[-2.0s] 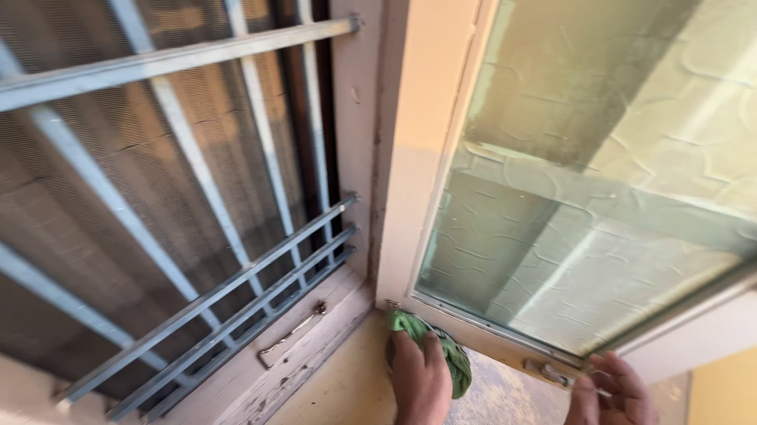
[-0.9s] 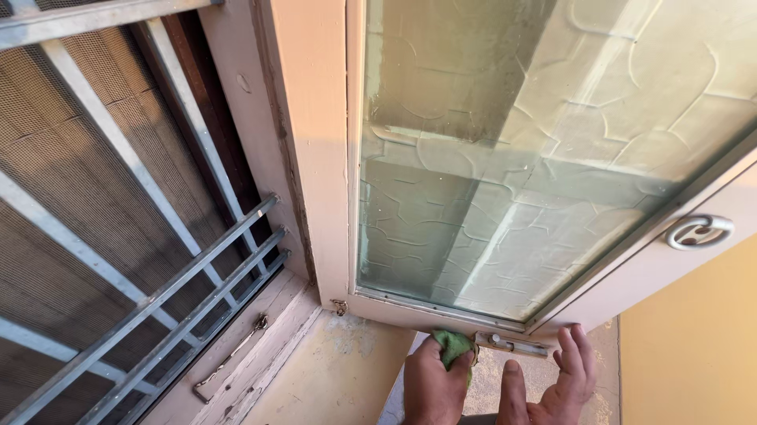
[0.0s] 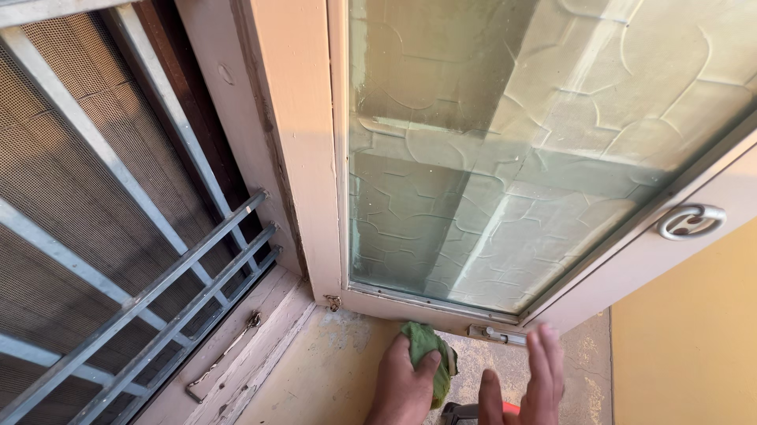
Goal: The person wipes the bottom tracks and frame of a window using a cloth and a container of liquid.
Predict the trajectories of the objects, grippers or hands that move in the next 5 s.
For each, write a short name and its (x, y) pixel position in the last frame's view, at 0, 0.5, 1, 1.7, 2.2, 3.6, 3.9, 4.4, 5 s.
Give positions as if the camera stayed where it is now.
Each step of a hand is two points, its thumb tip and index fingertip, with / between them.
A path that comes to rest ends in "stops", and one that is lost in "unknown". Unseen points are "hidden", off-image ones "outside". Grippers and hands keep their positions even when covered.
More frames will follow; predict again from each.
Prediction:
green cloth: (431, 358) (444, 376) (459, 374) (432, 366) (473, 384) (375, 321) (328, 350) (256, 422) (276, 389)
left hand: (434, 352)/(428, 333) (454, 373)/(447, 376) (396, 317)/(390, 320) (391, 318)/(383, 324) (391, 323)/(383, 328) (361, 335)/(363, 331) (330, 372)/(348, 375) outside/(243, 409) outside
right hand: (493, 372)/(535, 345) (446, 388)/(454, 352) (479, 364)/(486, 353) (462, 338)/(468, 345) (497, 369)/(506, 373) (375, 330)/(385, 306) (329, 363)/(330, 333) outside/(266, 386) (286, 375)/(276, 346)

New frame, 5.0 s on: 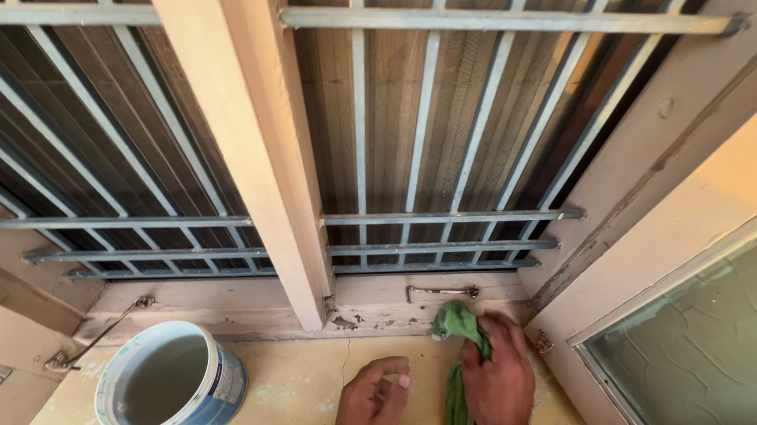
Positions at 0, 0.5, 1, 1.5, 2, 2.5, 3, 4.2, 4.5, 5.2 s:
green cloth: (459, 342) (412, 320) (448, 322) (459, 339) (467, 349) (472, 352) stops
left hand: (403, 379)/(403, 365) (389, 375)/(396, 374) (381, 370)/(392, 373) (389, 362)/(391, 349) (423, 333)/(424, 310) (417, 333)/(420, 302) (420, 333)/(423, 318) (424, 354)/(426, 354) (424, 358)/(422, 358) (373, 366)/(372, 367)
right hand: (472, 342)/(484, 317) (421, 346)/(417, 302) (444, 345)/(464, 302) (468, 338)/(471, 318) (479, 337)/(488, 318) stops

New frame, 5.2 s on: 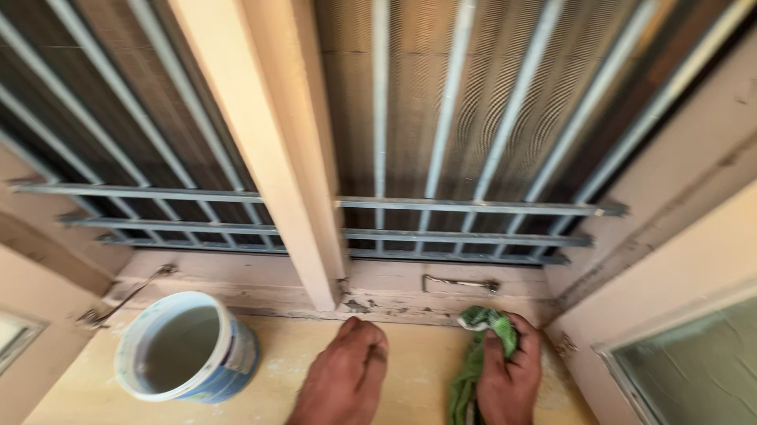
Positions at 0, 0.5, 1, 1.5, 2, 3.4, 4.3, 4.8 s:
green cloth: (483, 347) (490, 324) (499, 317) (496, 322) (481, 335) (476, 338) stops
left hand: (376, 351)/(376, 352) (120, 379)/(111, 375) (107, 362)/(126, 345) (135, 347)/(132, 338) (223, 343)/(218, 333) (358, 329)/(356, 312) (358, 336)/(356, 317) (368, 334)/(370, 301)
right hand: (493, 333)/(503, 315) (494, 308)/(507, 294) (494, 314)/(501, 298) (497, 313)/(512, 305) (485, 324)/(502, 319) (480, 331)/(497, 315) (483, 331)/(501, 317) (475, 330)/(489, 316)

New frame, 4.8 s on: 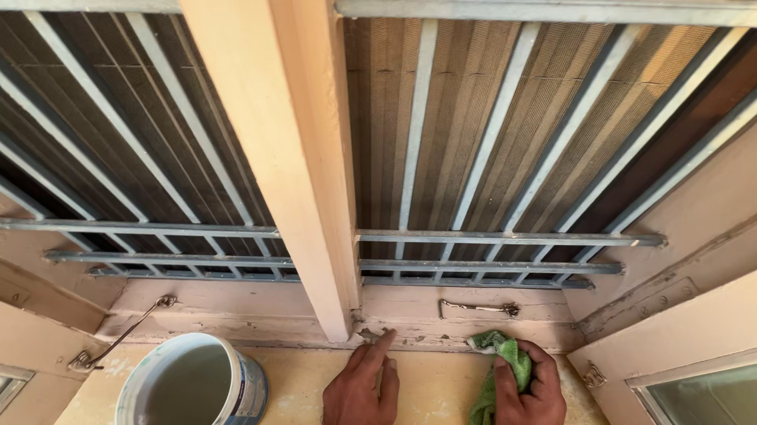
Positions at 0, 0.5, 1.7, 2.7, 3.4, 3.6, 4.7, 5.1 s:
green cloth: (499, 366) (501, 369) (466, 355) (377, 377) (367, 333) (357, 327) (370, 339) (376, 398)
left hand: (390, 365)/(390, 329) (385, 368)/(386, 333) (373, 377)/(372, 340) (357, 366)/(364, 346) (361, 365)/(356, 334) (355, 363)/(353, 334) (347, 351)/(348, 346) (350, 349)/(351, 347)
right hand: (501, 359)/(515, 344) (505, 360)/(524, 362) (479, 377)/(478, 339) (378, 369)/(381, 348) (367, 334)/(371, 320) (363, 328)/(366, 328) (378, 336)/(367, 304) (361, 336)/(357, 319)

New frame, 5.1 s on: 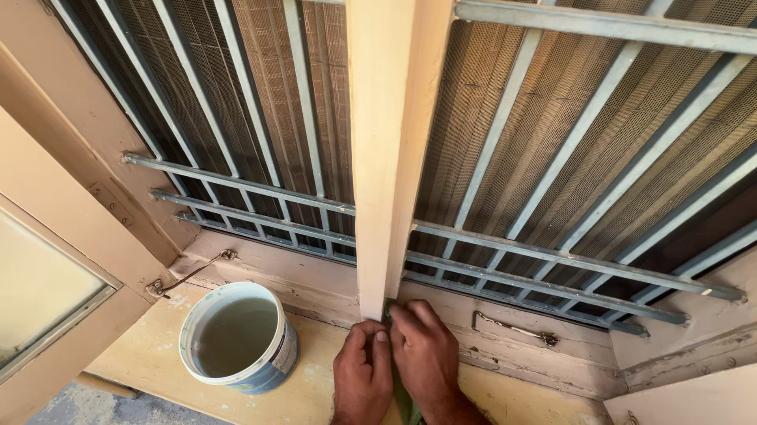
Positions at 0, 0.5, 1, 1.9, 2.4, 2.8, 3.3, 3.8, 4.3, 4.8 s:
green cloth: (397, 384) (410, 368) (403, 389) (406, 406) (440, 383) (486, 404) (502, 412) (502, 414) (489, 417) (449, 398)
right hand: (394, 324)/(393, 307) (416, 327)/(411, 300) (403, 329)/(399, 303) (397, 328)/(394, 307) (462, 350)/(462, 329) (525, 378)/(533, 364) (544, 385)/(545, 368) (542, 377)/(547, 363) (526, 395)/(524, 355) (483, 377)/(469, 336)

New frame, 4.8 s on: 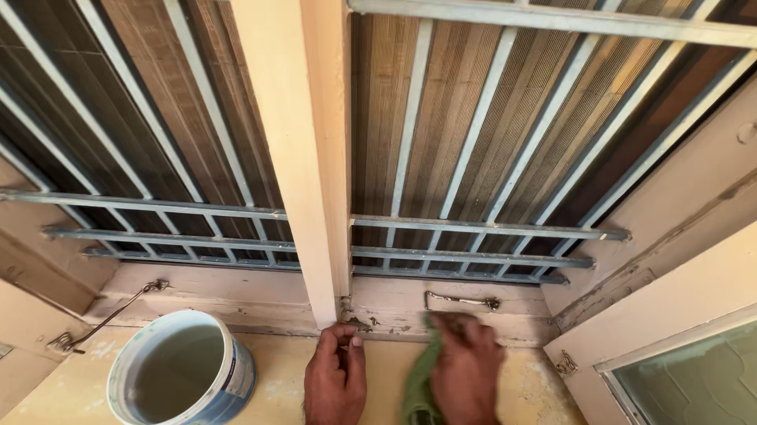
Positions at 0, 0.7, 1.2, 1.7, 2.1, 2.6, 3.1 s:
green cloth: (422, 378) (450, 359) (467, 362) (458, 359) (469, 352) (482, 339) (528, 343)
left hand: (357, 340)/(353, 332) (364, 348)/(364, 332) (370, 345)/(367, 334) (367, 348)/(366, 334) (372, 349)/(373, 338) (478, 350)/(483, 309) (522, 321)/(528, 300)
right hand: (449, 351)/(432, 315) (472, 325)/(475, 305) (496, 331)/(494, 309) (479, 319)/(486, 300) (491, 314)/(503, 305) (495, 347)/(501, 332) (503, 390)/(525, 361)

